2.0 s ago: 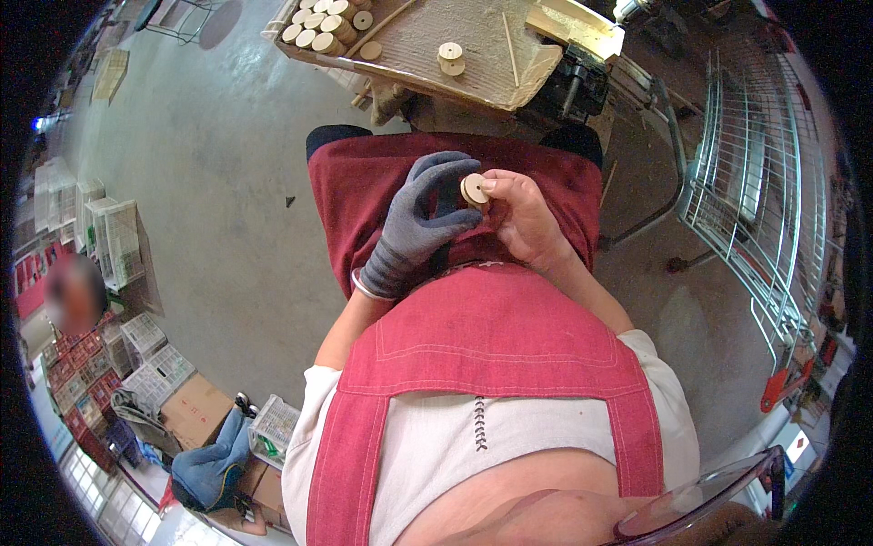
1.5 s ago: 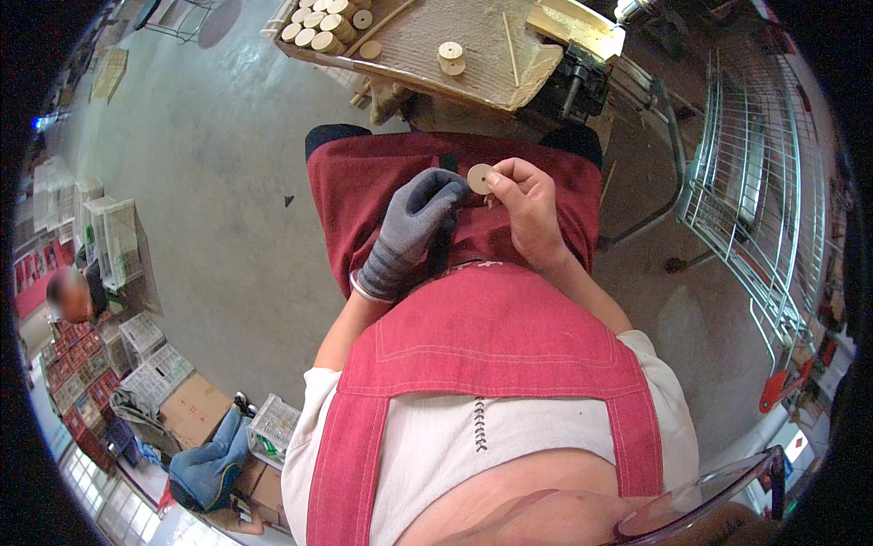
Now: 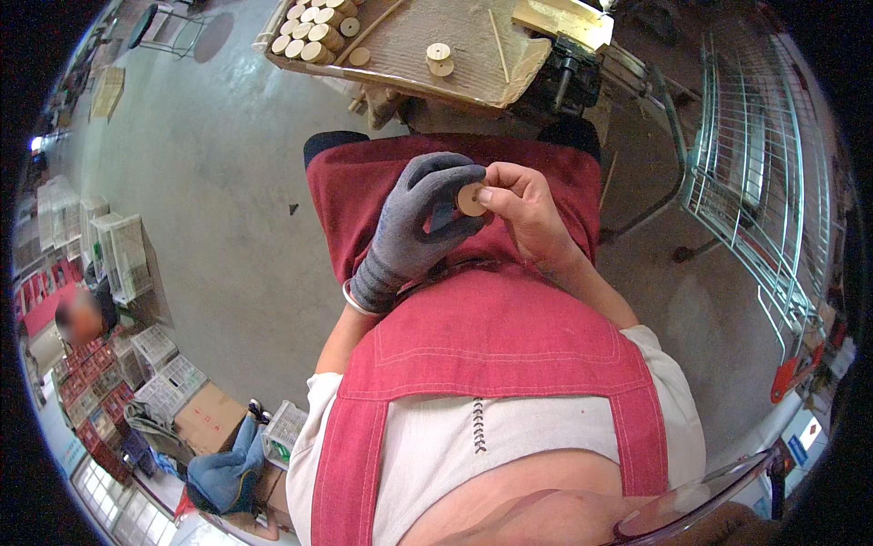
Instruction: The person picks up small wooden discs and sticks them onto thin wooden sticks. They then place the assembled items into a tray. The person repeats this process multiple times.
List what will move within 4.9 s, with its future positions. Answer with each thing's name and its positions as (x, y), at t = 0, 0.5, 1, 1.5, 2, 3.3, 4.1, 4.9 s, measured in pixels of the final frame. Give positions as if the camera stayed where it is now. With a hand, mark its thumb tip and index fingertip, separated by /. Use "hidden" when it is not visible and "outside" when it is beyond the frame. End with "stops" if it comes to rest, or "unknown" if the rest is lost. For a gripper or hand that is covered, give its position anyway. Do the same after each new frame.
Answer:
drilled wooden disc: (473, 199) (474, 189) (476, 177) (475, 174) (455, 187) (463, 200) (464, 201) (519, 150)
left hand: (478, 222)/(476, 172) (475, 209)/(465, 168) (474, 197)/(454, 169) (447, 185)/(455, 181) (458, 206)/(457, 190) (460, 223)/(460, 200) (463, 220)/(462, 206) (506, 150)/(505, 151)
right hand: (478, 193)/(474, 195) (482, 182)/(476, 186) (487, 172)/(476, 175) (488, 171)/(478, 178) (457, 194)/(465, 186) (463, 227)/(447, 195) (464, 223)/(447, 191) (528, 154)/(523, 157)

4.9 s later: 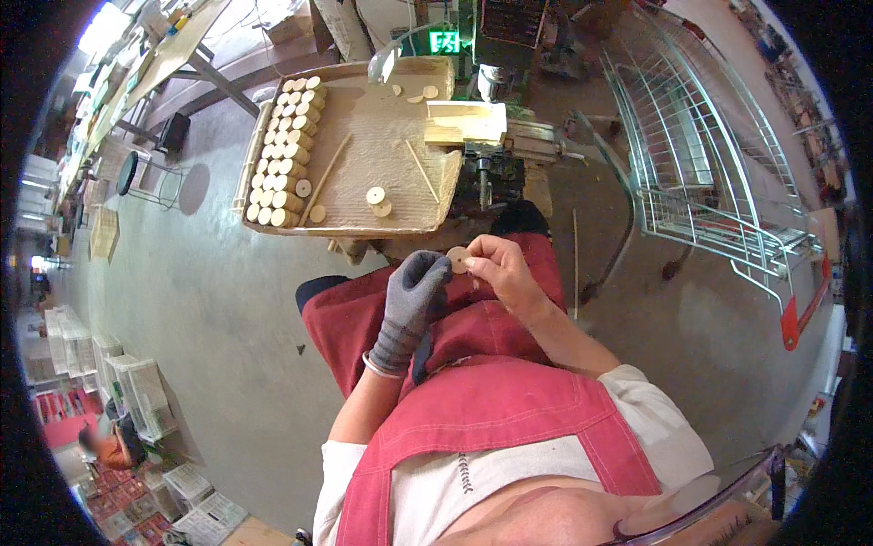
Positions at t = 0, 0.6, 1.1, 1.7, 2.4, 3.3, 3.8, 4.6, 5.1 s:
drilled wooden disc: (458, 259) (479, 202) hidden hidden (488, 127) (488, 127) (488, 128) (487, 123) hidden
left hand: (446, 264)/(448, 264) (467, 201)/(469, 207) (469, 127)/(465, 134) (476, 128)/(470, 132) (481, 126)/(480, 128) stops
right hand: (466, 260)/(464, 264) (491, 206)/(487, 213) (520, 237)/(514, 236) (518, 253)/(513, 251) (515, 251)/(512, 250) (512, 254)/(510, 251) (515, 251)/(513, 248) (498, 162)/(495, 126) (498, 163)/(494, 130)

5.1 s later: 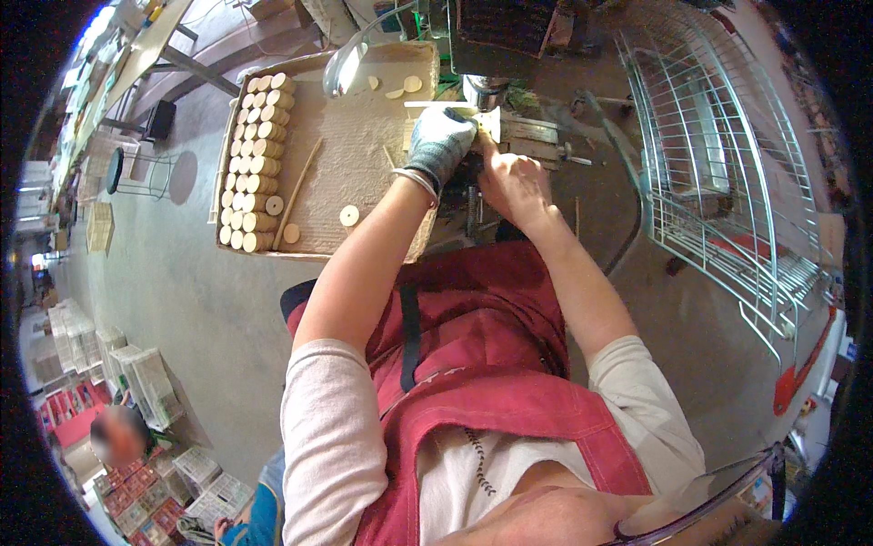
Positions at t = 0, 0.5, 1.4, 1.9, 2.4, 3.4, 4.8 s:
left hand: (473, 124)/(471, 122) (473, 121)/(462, 127) (461, 146)/(459, 143) (470, 143)/(472, 138) (479, 136)/(462, 127) (463, 150)/(467, 136) (456, 155)/(471, 130)

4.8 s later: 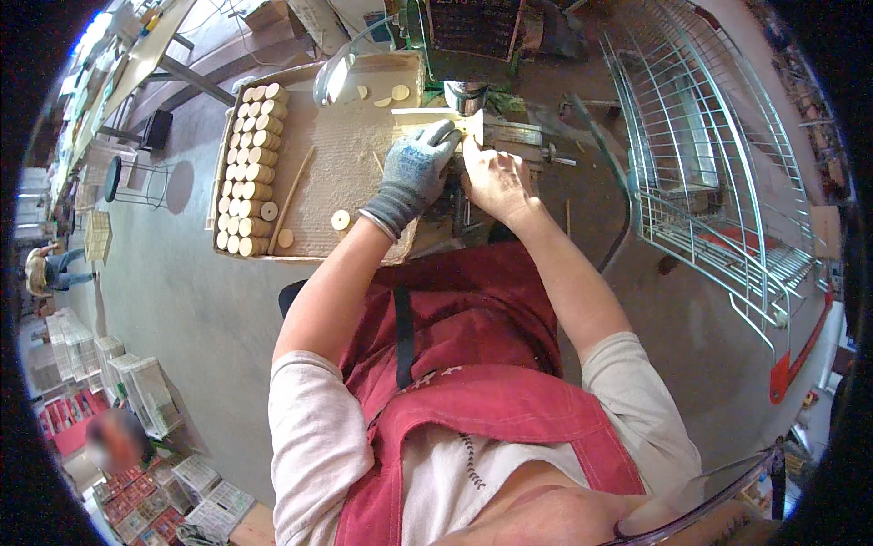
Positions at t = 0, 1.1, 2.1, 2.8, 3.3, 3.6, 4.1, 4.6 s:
drill press feed lever: hidden hidden hidden (589, 119) (587, 117) (641, 83) hidden hidden
left hand: (444, 160)/(458, 134) (446, 172)/(463, 141) (448, 175)/(471, 140) (450, 174)/(470, 139) (450, 174)/(470, 139) (445, 170)/(468, 140) (437, 147)/(451, 134) (463, 145)/(447, 134)
right hand: (476, 169)/(473, 146) (492, 154)/(488, 132) outside (612, 176)/(606, 137) (611, 175)/(604, 137) (676, 107)/(652, 69) outside outside

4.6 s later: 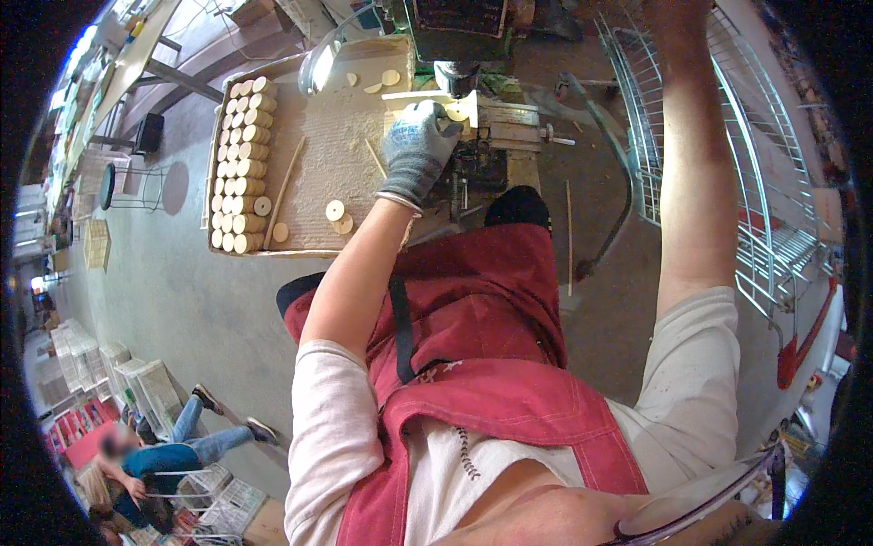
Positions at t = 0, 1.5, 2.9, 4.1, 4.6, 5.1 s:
drilled wooden disc: (458, 112) (460, 114) (317, 180) (304, 184) stops
small stack of wooden discs: (342, 222) (342, 222) (342, 222) (342, 222) (336, 214) (330, 205)
left hand: (458, 127)/(441, 117) (469, 127)/(446, 119) (323, 182)/(308, 182) (345, 218)/(329, 186) (351, 225)/(338, 197) (344, 209)/(329, 194)

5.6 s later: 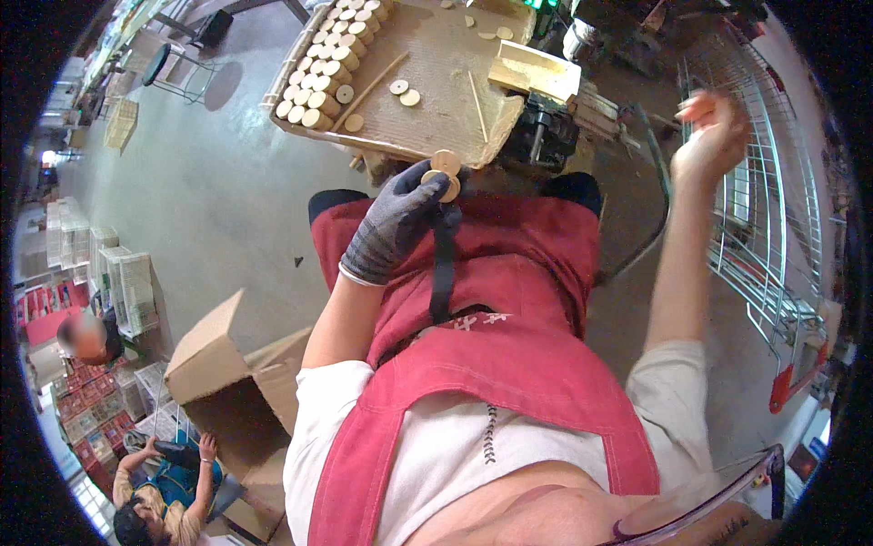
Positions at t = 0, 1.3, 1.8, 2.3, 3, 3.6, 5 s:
wooden disc with hole: (445, 164) (455, 185) (427, 173) (434, 173) (447, 183) (448, 187) (484, 218)
small stack of wooden discs: (442, 186) (438, 217) (410, 207) (418, 207) hidden hidden (399, 221)
thin wooden stick: (479, 106) (479, 106) (483, 81) (484, 145) (477, 181) (460, 189) (472, 209)
left hand: (440, 175)/(457, 166) (458, 220)/(452, 196) (424, 197)/(421, 183) (420, 185)/(429, 181) (436, 196)/(441, 190) (431, 193)/(438, 185) (413, 224)/(410, 204)
right hand: (717, 94)/(700, 86) (486, 137)/(493, 136) (490, 114)/(496, 111) (463, 156)/(462, 157) (458, 190)/(461, 183) (457, 189)/(452, 174) (485, 213)/(479, 222)

